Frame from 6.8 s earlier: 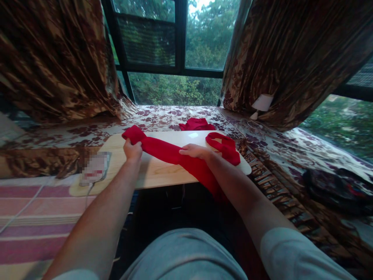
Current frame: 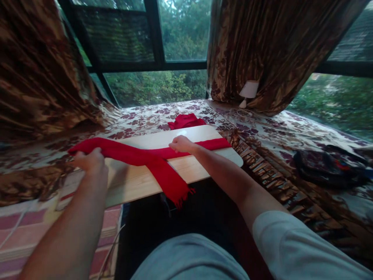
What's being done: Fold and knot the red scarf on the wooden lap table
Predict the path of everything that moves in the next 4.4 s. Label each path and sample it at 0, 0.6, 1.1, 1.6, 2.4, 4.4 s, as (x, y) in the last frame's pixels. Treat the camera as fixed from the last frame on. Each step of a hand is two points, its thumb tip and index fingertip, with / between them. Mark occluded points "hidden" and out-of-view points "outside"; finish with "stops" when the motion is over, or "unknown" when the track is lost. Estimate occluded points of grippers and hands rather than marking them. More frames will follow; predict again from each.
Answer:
long red fringed scarf: (150, 156) (151, 157) (156, 144) (175, 145) (172, 146) (166, 151)
right hand: (172, 145)/(175, 149) (160, 163)/(159, 161) (191, 139)/(194, 137) (215, 129)/(214, 130) (215, 136)/(216, 138) (222, 135)/(224, 132)

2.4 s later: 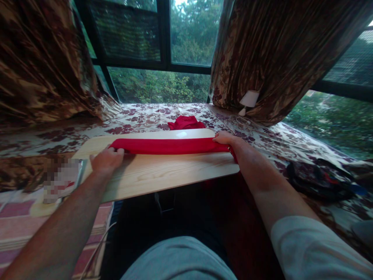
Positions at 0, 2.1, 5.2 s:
long red fringed scarf: (172, 145) (165, 150) (157, 148)
left hand: (121, 150)/(116, 153) (113, 149)/(109, 141) (118, 137)/(114, 133)
right hand: (215, 140)/(216, 142) (222, 140)/(224, 137) (198, 151)/(190, 143)

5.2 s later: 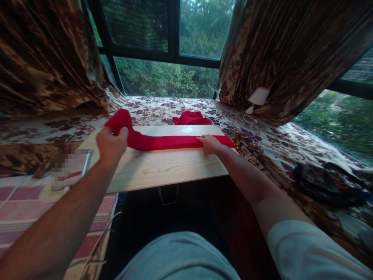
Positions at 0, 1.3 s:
long red fringed scarf: (163, 142) (176, 142)
left hand: (125, 129)/(121, 125) (168, 159)/(169, 149)
right hand: (203, 148)/(196, 140) (200, 146)/(200, 146)

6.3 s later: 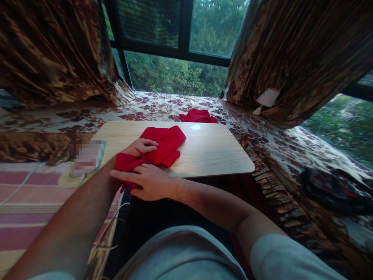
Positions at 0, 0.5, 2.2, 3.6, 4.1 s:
long red fringed scarf: (160, 148) (158, 146) (154, 148) (151, 148) (156, 147)
left hand: (157, 148)/(156, 144) (154, 144)/(155, 144) (154, 141)/(156, 143) (141, 129)/(132, 121) (148, 134)/(148, 127)
right hand: (134, 187)/(113, 176) (164, 138)/(170, 113) (163, 145)/(157, 130) (161, 153)/(156, 149) (162, 170)/(159, 156)

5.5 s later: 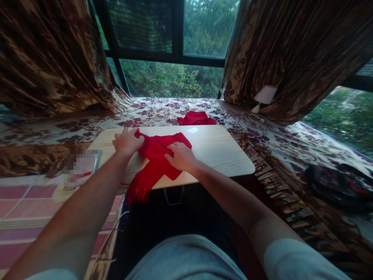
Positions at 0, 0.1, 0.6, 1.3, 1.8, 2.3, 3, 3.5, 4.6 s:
long red fringed scarf: (157, 153) (159, 156) (166, 157) (168, 159) (170, 159) (168, 163) (173, 158) (172, 148) (170, 151)
left hand: (144, 137)/(140, 132) (153, 139)/(150, 132) (167, 151)/(164, 142) (168, 150)/(172, 153) (170, 153)/(173, 152) (171, 155)/(176, 154) (174, 153)/(173, 144) (149, 138)/(150, 134) (149, 148)/(149, 146)
right hand: (166, 155)/(167, 148) (166, 151)/(169, 143) (174, 152)/(181, 145) (175, 152)/(179, 154) (176, 151)/(179, 154) (170, 155)/(170, 153) (182, 144)/(181, 138) (209, 135)/(206, 137) (206, 146)/(206, 146)

